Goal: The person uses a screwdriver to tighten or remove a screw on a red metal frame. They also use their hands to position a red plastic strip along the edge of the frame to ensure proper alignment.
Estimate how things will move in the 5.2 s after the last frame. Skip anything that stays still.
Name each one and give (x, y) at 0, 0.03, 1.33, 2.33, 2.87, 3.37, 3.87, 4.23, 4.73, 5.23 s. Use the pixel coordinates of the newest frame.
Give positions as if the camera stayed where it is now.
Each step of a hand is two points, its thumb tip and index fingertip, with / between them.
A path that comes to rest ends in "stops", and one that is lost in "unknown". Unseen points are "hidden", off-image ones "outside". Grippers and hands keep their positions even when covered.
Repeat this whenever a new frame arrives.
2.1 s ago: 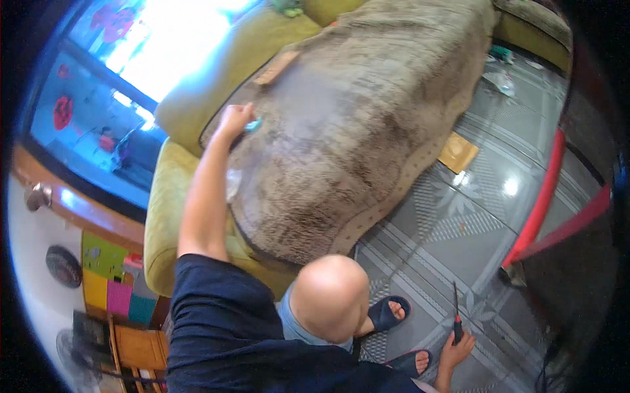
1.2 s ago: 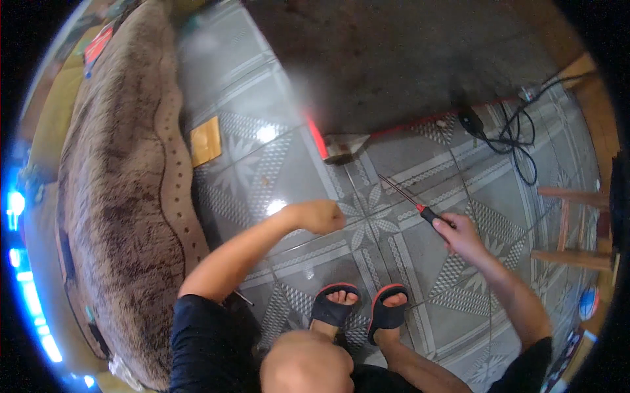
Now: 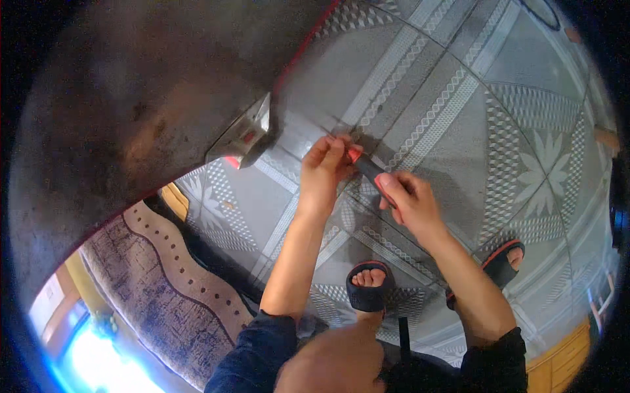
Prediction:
red and black screwdriver: (358, 157) (355, 156) (321, 157) (315, 161) (313, 161) (312, 160) (317, 166) (316, 167) (314, 171) (324, 177)
left hand: (339, 139)/(350, 140) (336, 138)/(346, 140) (299, 142)/(309, 143) (276, 146)/(296, 153) (275, 147)/(294, 154) (278, 149)/(291, 153) (286, 142)/(301, 144) (285, 129)/(284, 151) stops
right hand: (385, 177)/(385, 188) (382, 177)/(381, 189) (350, 175)/(353, 190) (349, 169)/(348, 184) (349, 170)/(346, 183) (351, 171)/(344, 182) (337, 178)/(340, 195) (330, 185)/(345, 181) (329, 197)/(344, 188) (340, 202)/(352, 200)

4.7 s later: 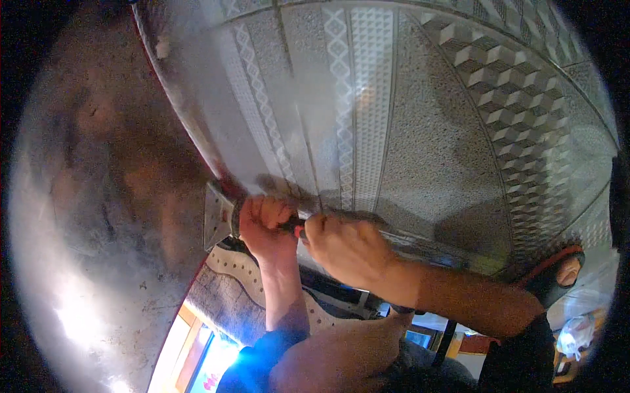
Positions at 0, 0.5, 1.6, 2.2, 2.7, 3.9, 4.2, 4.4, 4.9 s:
red and black screwdriver: (285, 224) (289, 235) (278, 235) (284, 234) (277, 227) (278, 222) stops
left hand: (248, 200)/(254, 219) (245, 203)/(249, 223) (242, 202)/(249, 223) (243, 206)/(251, 224) (243, 205)/(245, 200) (234, 200)/(239, 203) (228, 202)/(236, 203) (228, 201)/(239, 201) (228, 203)/(241, 206)
right hand: (306, 246)/(322, 226) (303, 263)/(325, 247) (298, 252)/(316, 245) (306, 241)/(307, 251) (304, 243)/(317, 261) (300, 256)/(321, 232) (307, 259)/(331, 231) (304, 253)/(320, 227) (308, 250)/(318, 230)

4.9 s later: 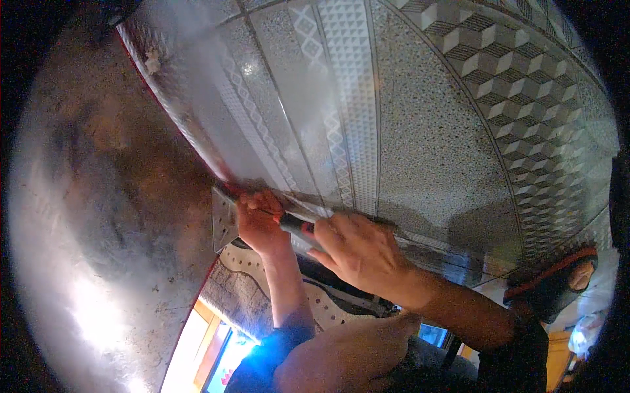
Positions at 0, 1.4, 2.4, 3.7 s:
red and black screwdriver: (285, 221) (283, 218) (295, 214) (293, 204)
left hand: (238, 203)/(251, 206) (240, 203)/(250, 205) (245, 200)/(252, 185) (250, 192)/(255, 179)
right hand: (316, 248)/(326, 228) (322, 249)/(322, 209) (328, 240)/(343, 224) (327, 220)/(342, 209)

